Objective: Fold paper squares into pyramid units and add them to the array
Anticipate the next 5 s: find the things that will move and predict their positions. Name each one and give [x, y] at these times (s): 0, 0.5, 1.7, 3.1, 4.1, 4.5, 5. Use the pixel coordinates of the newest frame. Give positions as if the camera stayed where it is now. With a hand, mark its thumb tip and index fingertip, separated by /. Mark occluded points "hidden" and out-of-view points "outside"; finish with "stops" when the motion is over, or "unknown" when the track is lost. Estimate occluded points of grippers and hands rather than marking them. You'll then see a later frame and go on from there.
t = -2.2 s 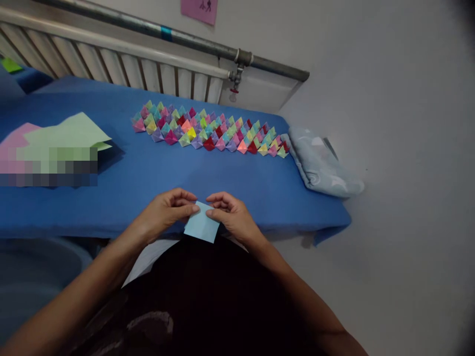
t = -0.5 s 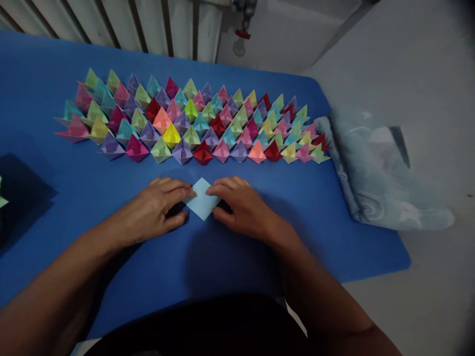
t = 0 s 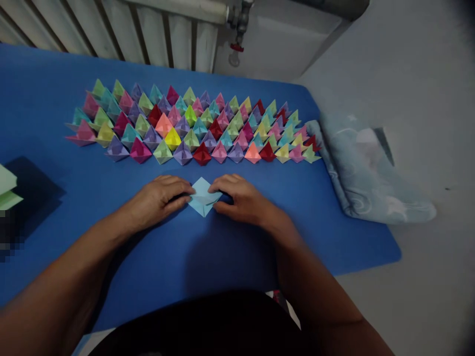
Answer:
left hand: [190, 197]/[195, 195] [192, 190]/[187, 195] [196, 204]/[201, 197] [191, 205]/[195, 195] [191, 190]/[186, 194] [189, 190]/[189, 191] [182, 191]/[193, 191]
right hand: [215, 203]/[208, 195] [214, 190]/[217, 196] [223, 188]/[221, 188] [205, 198]/[199, 198] [202, 190]/[204, 195] [202, 191]/[195, 187] [202, 187]/[197, 180]

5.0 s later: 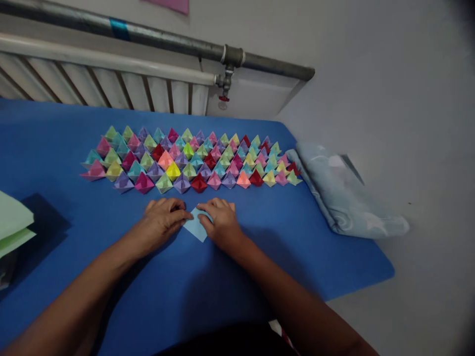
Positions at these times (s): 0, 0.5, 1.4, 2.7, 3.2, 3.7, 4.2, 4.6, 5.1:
light blue folded paper: [196, 224] [201, 222] [205, 217] [209, 197] [198, 211] [201, 209] [195, 211] [195, 230] [196, 226]
left hand: [182, 218]/[191, 217] [197, 213]/[204, 202] [199, 216]/[187, 216] [208, 211]/[198, 213] [196, 208]/[187, 215] [192, 209]/[189, 212] [188, 209]/[190, 210] [185, 229]/[192, 228] [187, 234]/[189, 231]
right hand: [200, 213]/[195, 207] [215, 199]/[209, 193] [224, 193]/[220, 190] [211, 196]/[209, 200] [200, 208]/[199, 213] [202, 207]/[207, 216] [203, 210]/[196, 209] [201, 233]/[196, 231] [208, 232]/[207, 233]

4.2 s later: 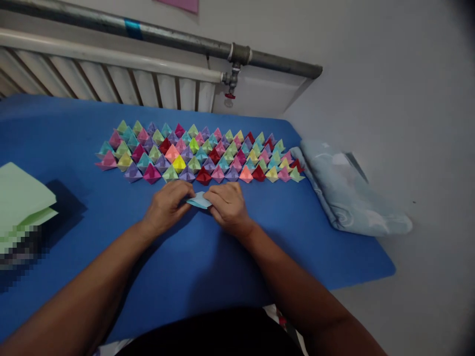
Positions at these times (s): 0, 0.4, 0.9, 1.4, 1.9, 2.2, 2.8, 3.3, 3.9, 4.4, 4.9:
light blue folded paper: [199, 201] [198, 219] [200, 216] [202, 212] [202, 212] [202, 212] [200, 209] [195, 213] [205, 214] stops
left hand: [193, 198]/[195, 199] [189, 217]/[196, 217] [191, 222]/[193, 220] [192, 210]/[187, 215] [193, 210]/[185, 215] [192, 209]/[191, 211] [187, 222]/[200, 218] [181, 219]/[189, 217] [201, 217]/[202, 211] stops
right hand: [206, 200]/[201, 199] [204, 222]/[199, 220] [211, 221]/[210, 222] [212, 215]/[215, 219] [212, 216]/[215, 220] [212, 215]/[215, 219] [210, 221]/[195, 213] [202, 222]/[195, 216] [210, 203]/[200, 208] [211, 202]/[203, 202] [214, 203]/[207, 200]

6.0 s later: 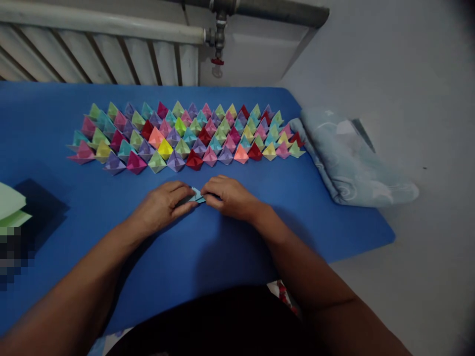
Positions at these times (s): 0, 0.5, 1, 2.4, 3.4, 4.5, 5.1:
light blue folded paper: [197, 196] [196, 196] [184, 185] [178, 187] [180, 186] [181, 198] [175, 192]
left hand: [196, 202]/[197, 197] [193, 199]/[193, 198] [178, 186]/[180, 191] [177, 189]/[179, 180] [171, 195]/[178, 185] [178, 184]/[178, 188] [170, 177]/[167, 185]
right hand: [205, 196]/[201, 200] [200, 194]/[197, 197] [204, 178]/[202, 173] [187, 191]/[181, 186] [197, 186]/[186, 183] [184, 194]/[188, 186] [177, 201]/[183, 210]

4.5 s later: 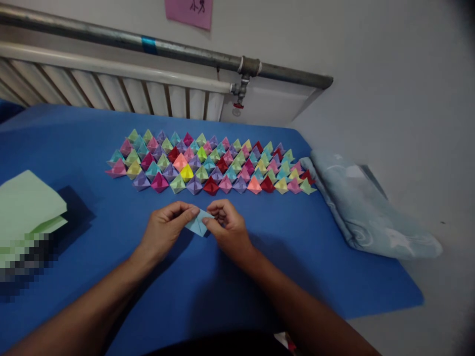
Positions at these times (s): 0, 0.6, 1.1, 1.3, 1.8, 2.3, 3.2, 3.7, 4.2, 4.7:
light blue folded paper: [200, 222] [194, 216] [192, 214] [193, 214] [192, 217] [199, 236] [202, 230] stops
left hand: [200, 209]/[198, 213] [194, 202]/[189, 208] [192, 199]/[187, 207] [192, 198]/[189, 207] [195, 201]/[188, 211] [206, 218]/[198, 227] [202, 214]/[200, 216] [196, 225]/[201, 225] [195, 236]/[201, 227] [197, 237]/[201, 227]
right hand: [203, 219]/[207, 211] [194, 225]/[199, 234] [194, 226]/[200, 234] [196, 226]/[200, 235] [196, 227]/[200, 235] [200, 224]/[203, 215] [203, 222]/[202, 221] [205, 229]/[198, 229] [215, 234]/[204, 230] [211, 236]/[203, 229]

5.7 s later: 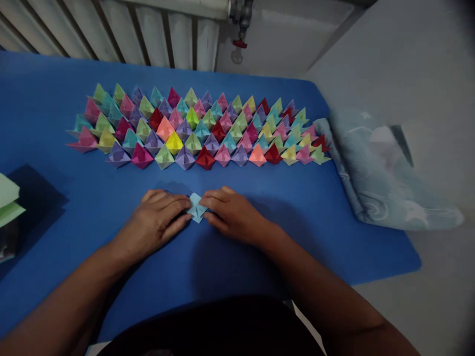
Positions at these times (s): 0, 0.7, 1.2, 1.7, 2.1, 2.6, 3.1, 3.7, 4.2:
left hand: [191, 216]/[193, 207] [189, 212]/[193, 207] [189, 210]/[190, 206] [189, 206]/[190, 200] [189, 206]/[194, 199] [188, 207]/[194, 201] [184, 210]/[197, 206] [177, 224]/[189, 210] [189, 198]/[198, 193]
right hand: [204, 213]/[198, 208] [207, 212]/[198, 209] [206, 206]/[200, 203] [208, 208]/[202, 207] [207, 206]/[200, 205] [207, 206]/[200, 205] [200, 202]/[200, 203] [211, 200]/[207, 203] [212, 200]/[207, 203]

